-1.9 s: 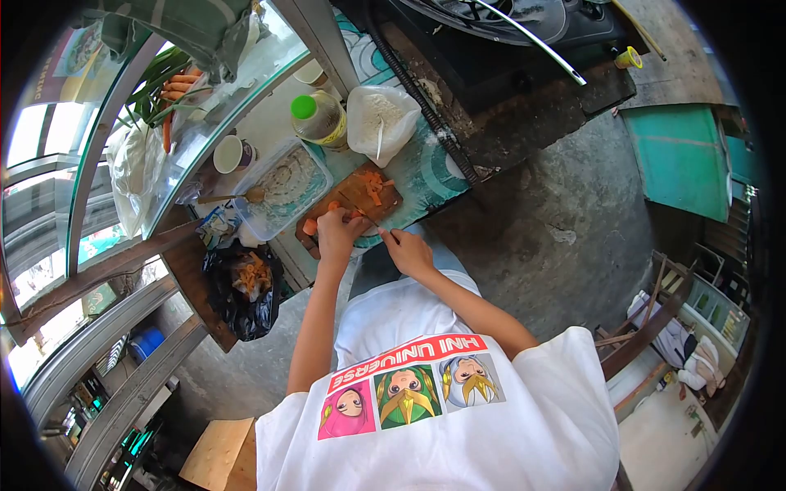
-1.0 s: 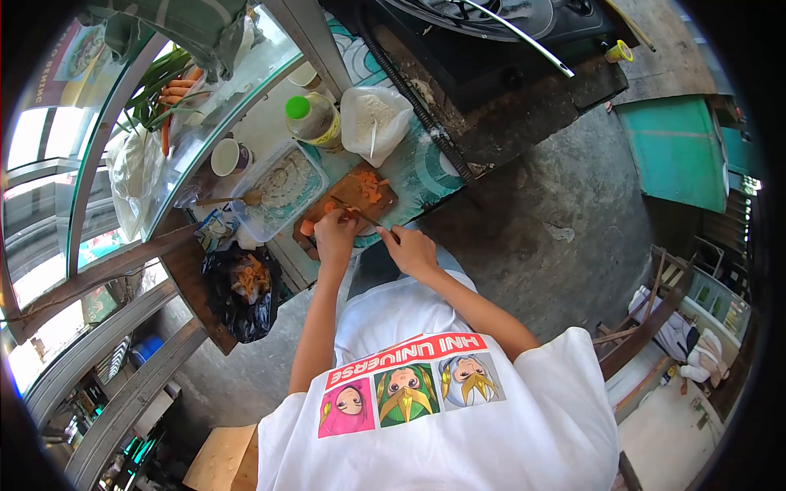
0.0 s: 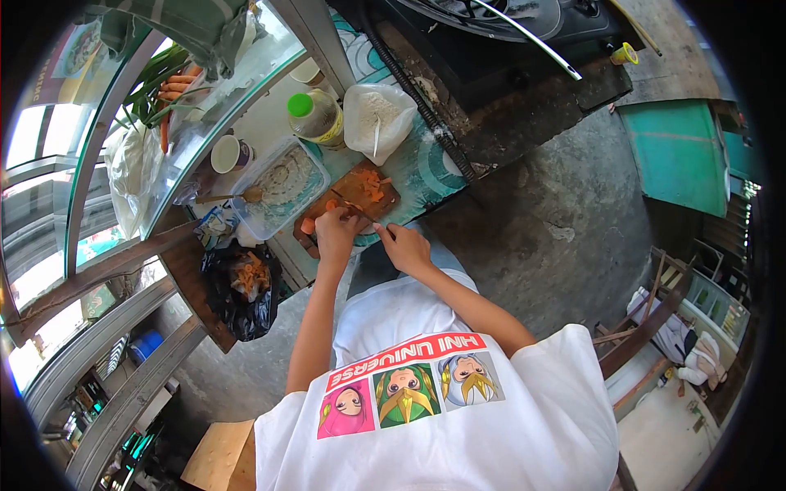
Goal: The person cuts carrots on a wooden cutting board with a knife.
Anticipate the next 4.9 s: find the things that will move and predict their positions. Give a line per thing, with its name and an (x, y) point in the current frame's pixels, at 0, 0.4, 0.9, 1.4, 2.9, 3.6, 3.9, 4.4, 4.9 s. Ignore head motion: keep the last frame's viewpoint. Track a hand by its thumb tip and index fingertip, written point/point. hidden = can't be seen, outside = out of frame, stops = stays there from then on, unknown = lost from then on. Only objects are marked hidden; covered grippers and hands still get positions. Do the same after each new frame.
kitchen knife: (365, 216) (368, 218) (366, 215) (364, 215) (366, 217) (367, 214) (370, 215) (383, 204) (385, 198)
notched carrot piece: (350, 215) (355, 211) (353, 211) (351, 214) (353, 215) (354, 213) (355, 213) (358, 209) (368, 230)
left hand: (355, 217)/(348, 213) (358, 217)/(347, 210) (355, 218)/(348, 210) (353, 218)/(350, 212) (355, 217)/(345, 214) (357, 215)/(349, 212) (360, 215)/(349, 212) (353, 216)/(349, 206) (372, 228)/(368, 194)
right hand: (378, 225)/(390, 243) (381, 219)/(391, 240) (382, 224)/(395, 237) (380, 223)/(394, 236) (378, 224)/(393, 234) (380, 221)/(397, 236) (381, 221)/(394, 236) (393, 211)/(405, 231) (401, 217)/(412, 220)

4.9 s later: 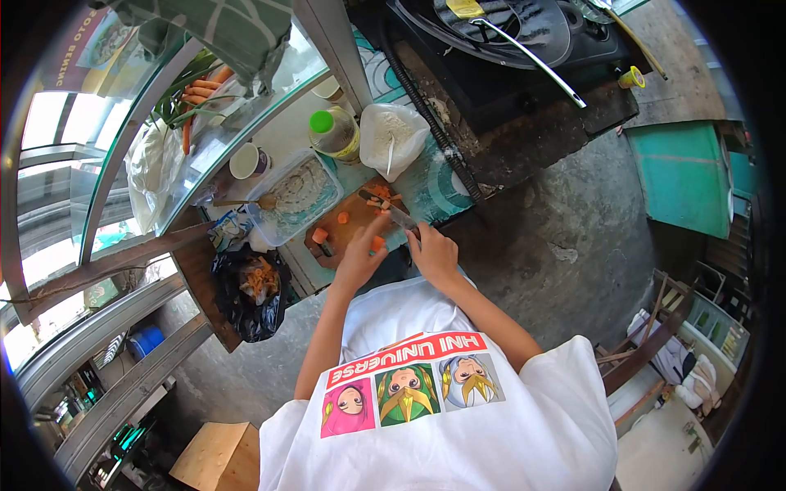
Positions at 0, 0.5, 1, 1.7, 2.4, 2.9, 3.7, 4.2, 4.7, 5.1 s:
kitchen knife: (395, 214) (421, 233) (412, 230) (359, 275) (356, 288) (348, 284) (348, 260) (376, 232) (380, 205) (370, 212)
notched carrot piece: (377, 243) (383, 234) (369, 225) (377, 251) (378, 263) (372, 264) (369, 261) (368, 261) (363, 262) (358, 262)
left hand: (381, 241)/(379, 209) (388, 239)/(389, 200) (359, 226)/(371, 218) (357, 259)/(377, 242) (358, 273)/(377, 255) (352, 276)/(367, 259) (345, 265)/(364, 260) (347, 262)/(367, 254) (344, 266)/(361, 250) (352, 272)/(353, 245)
right hand: (409, 232)/(419, 236) (440, 252)/(451, 255) (428, 252)/(435, 241) (391, 289)/(386, 245) (393, 302)/(386, 259) (387, 299)/(378, 260) (383, 281)/(376, 253) (389, 249)/(377, 233) (392, 222)/(385, 209) (385, 230)/(380, 210)

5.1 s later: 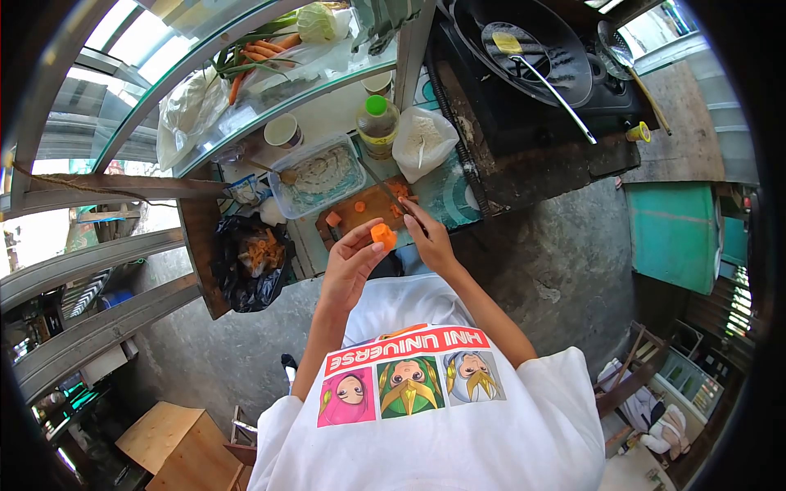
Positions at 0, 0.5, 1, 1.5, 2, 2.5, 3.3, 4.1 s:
kitchen knife: (395, 199) (361, 236) (360, 229) (363, 211) (389, 199) (384, 206) (397, 197) (409, 197)
notched carrot piece: (383, 237) (377, 226) (376, 224) (376, 226) (371, 225) (379, 220) stops
left hand: (378, 243)/(380, 221) (375, 242)/(371, 215) (375, 241)/(368, 215) (380, 233)/(373, 215) (359, 225)/(365, 212) (371, 222)/(375, 211) (372, 220)/(372, 212) (379, 230)/(373, 213)
right hand: (407, 218)/(404, 200) (393, 257)/(390, 217) (391, 255)/(387, 218) (393, 237)/(391, 211) (409, 217)/(414, 193) (405, 224)/(405, 203) (404, 215)/(414, 202) (405, 205)/(413, 209)

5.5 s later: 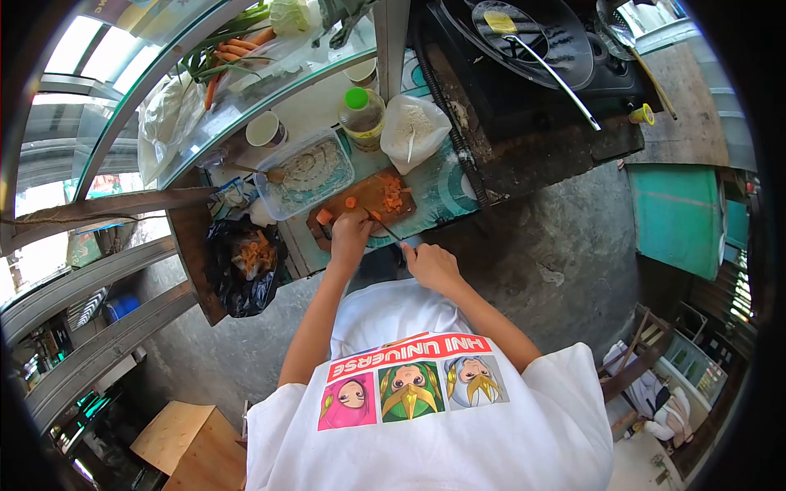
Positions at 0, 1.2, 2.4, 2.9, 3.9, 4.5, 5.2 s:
kitchen knife: (388, 231) (393, 227) (426, 218) (416, 226) (435, 217) (437, 223) (422, 224)
notched carrot piece: (372, 217) (355, 228) (345, 227) stops
bunch of carrot scraps: (391, 194) (391, 194) (393, 195) (392, 196) (396, 199) (386, 197) (254, 259)
left hand: (371, 223)/(367, 218) (368, 231)/(357, 223) (404, 210)/(373, 180) (399, 216)/(380, 175) (404, 200)/(385, 183) (390, 190)/(383, 190) (227, 274)/(223, 275)
right hand: (403, 244)/(420, 264) (406, 236)/(423, 261) (435, 228)/(437, 247) (427, 235)/(432, 254) (439, 227)/(440, 248) (441, 233)/(442, 253) (427, 229)/(430, 243)

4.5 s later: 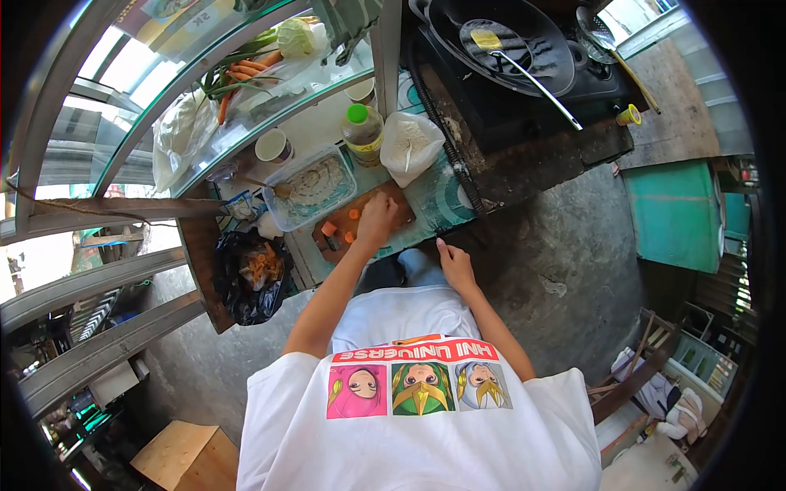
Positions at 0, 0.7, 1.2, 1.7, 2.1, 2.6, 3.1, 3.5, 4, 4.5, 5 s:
kitchen knife: (436, 231) (422, 233) (423, 231) (435, 231) (432, 228) (425, 241) (396, 237) (404, 233) (397, 249) (392, 259) (386, 268)
bunch of carrot scraps: (387, 207) (261, 266) stops
left hand: (391, 202)/(384, 201) (235, 283)/(231, 284) (360, 245)/(356, 229) (383, 232)/(394, 213) (384, 227)/(387, 222) (252, 253)/(246, 247) (244, 284)/(242, 286) (252, 279)/(248, 279) (255, 269)/(251, 268) (268, 263)/(264, 259) (325, 237)/(319, 236)
right hand: (440, 240)/(442, 260) (426, 237)/(430, 251) (427, 236)/(434, 253) (443, 240)/(448, 261) (440, 237)/(443, 256) (434, 247)/(439, 263) (411, 248)/(421, 260) (416, 243)/(422, 259) (410, 256)/(424, 270) (406, 259)/(420, 274) (404, 274)/(419, 281)

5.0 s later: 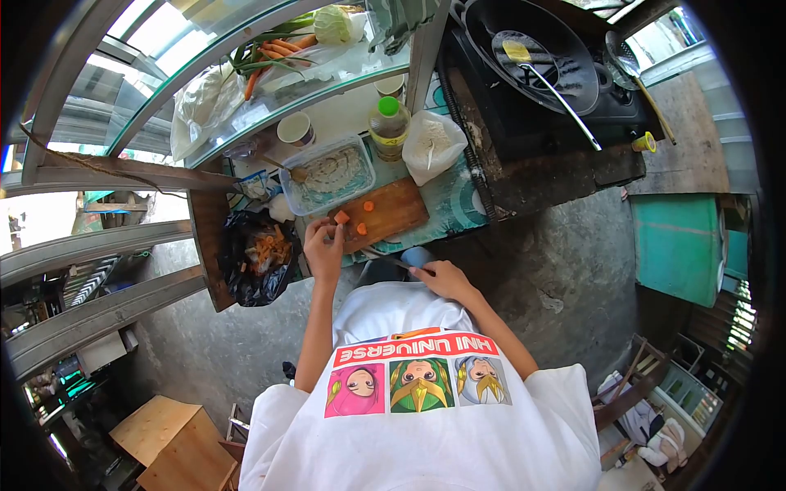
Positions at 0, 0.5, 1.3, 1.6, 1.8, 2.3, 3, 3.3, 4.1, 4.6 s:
kitchen knife: (395, 263) (420, 232) (428, 232) (435, 228) (423, 236) (437, 231) (435, 236) (438, 236) (439, 236) (442, 248)
thick carrot chunk: (341, 217) (342, 217) (400, 216) stops
left hand: (339, 225)/(334, 224) (345, 224)/(335, 215) (403, 224)/(396, 210) (403, 222)/(395, 213) (402, 223)/(393, 212) (403, 222)/(396, 212) (404, 222)/(395, 211) (404, 221)/(395, 212) (404, 222)/(395, 212) (398, 225)/(390, 216)
right hand: (413, 271)/(426, 280) (430, 248)/(435, 265) (442, 242)/(446, 258) (443, 240)/(445, 257) (437, 246)/(441, 264) (447, 241)/(448, 257) (444, 242)/(443, 267) (446, 242)/(443, 265) (448, 246)/(458, 262) (453, 253)/(459, 273)

